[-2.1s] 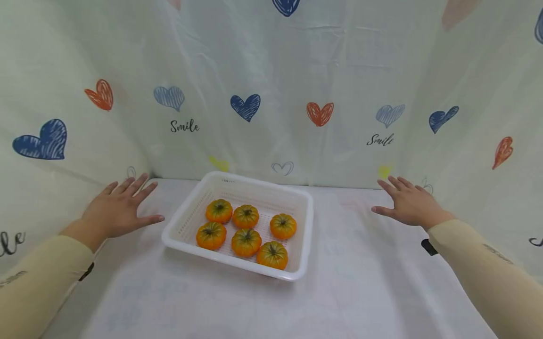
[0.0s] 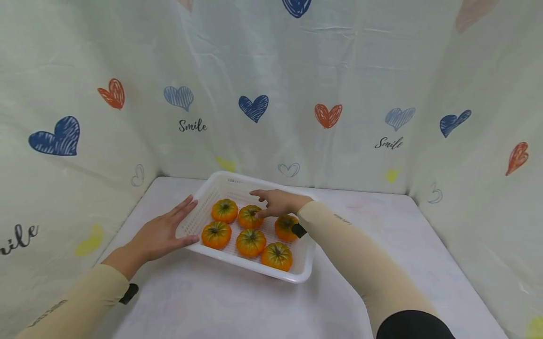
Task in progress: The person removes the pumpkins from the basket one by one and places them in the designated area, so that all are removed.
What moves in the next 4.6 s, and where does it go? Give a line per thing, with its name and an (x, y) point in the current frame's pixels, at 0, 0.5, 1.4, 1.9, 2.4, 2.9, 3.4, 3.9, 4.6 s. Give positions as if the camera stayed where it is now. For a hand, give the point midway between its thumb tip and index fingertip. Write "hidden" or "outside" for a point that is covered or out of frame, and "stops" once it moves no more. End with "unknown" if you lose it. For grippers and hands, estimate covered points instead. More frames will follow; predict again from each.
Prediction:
small orange pumpkin: (250, 218) (250, 218) (249, 217) (251, 216) (256, 201) (288, 176) (328, 174) (340, 194) (333, 208)
right hand: (249, 207) (248, 215) (245, 219) (246, 216) (251, 201) (286, 175) (327, 173) (340, 193) (333, 207)

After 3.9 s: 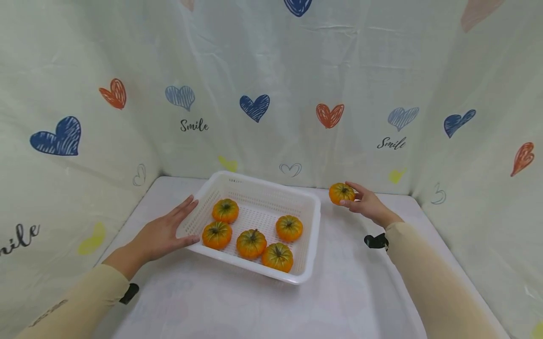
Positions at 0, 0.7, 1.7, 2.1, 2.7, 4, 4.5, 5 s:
small orange pumpkin: (342, 194) (335, 208) stops
right hand: (341, 193) (335, 208) (336, 208) (336, 209) (354, 205) (260, 176) (240, 190) (231, 201)

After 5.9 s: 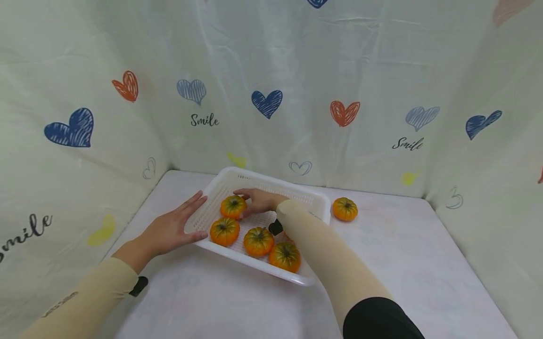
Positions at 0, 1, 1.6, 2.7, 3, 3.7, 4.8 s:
small orange pumpkin: (233, 208) (236, 209) (245, 196) (307, 179) (340, 181) (377, 198) (373, 212)
right hand: (232, 206) (232, 210) (241, 197) (306, 178) (339, 180) (376, 196) (374, 211)

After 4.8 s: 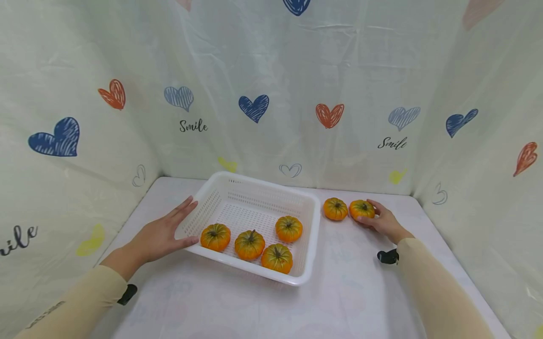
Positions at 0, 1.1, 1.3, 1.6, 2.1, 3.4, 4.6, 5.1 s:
right hand: (363, 210) (363, 211) (363, 211) (362, 211) (362, 212) (367, 174) (228, 200) (218, 220)

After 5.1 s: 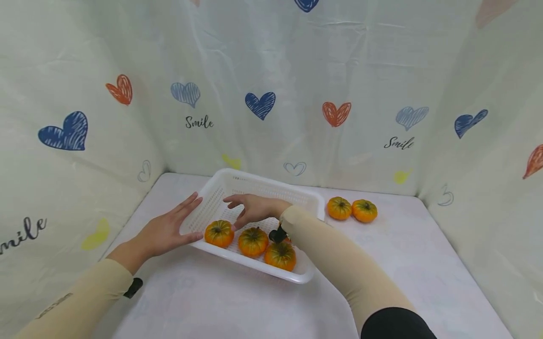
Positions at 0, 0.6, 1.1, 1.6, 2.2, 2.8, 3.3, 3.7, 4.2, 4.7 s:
small orange pumpkin: (219, 234) (219, 234) (219, 234) (219, 234) (218, 235) (229, 216) (250, 203) (268, 195) (277, 191) (284, 189)
right hand: (223, 217) (222, 226) (220, 229) (216, 233) (213, 237) (223, 217) (244, 204) (263, 194) (273, 189) (281, 186)

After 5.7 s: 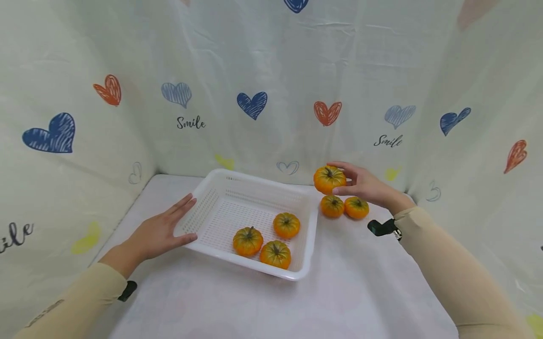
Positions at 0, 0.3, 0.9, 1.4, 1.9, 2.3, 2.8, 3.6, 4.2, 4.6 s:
small orange pumpkin: (329, 180) (350, 185) (381, 194) (386, 207) (383, 213) (380, 210) stops
right hand: (329, 178) (350, 182) (382, 192) (388, 206) (385, 211) (382, 209) (382, 206) (381, 206) (386, 211) (398, 203)

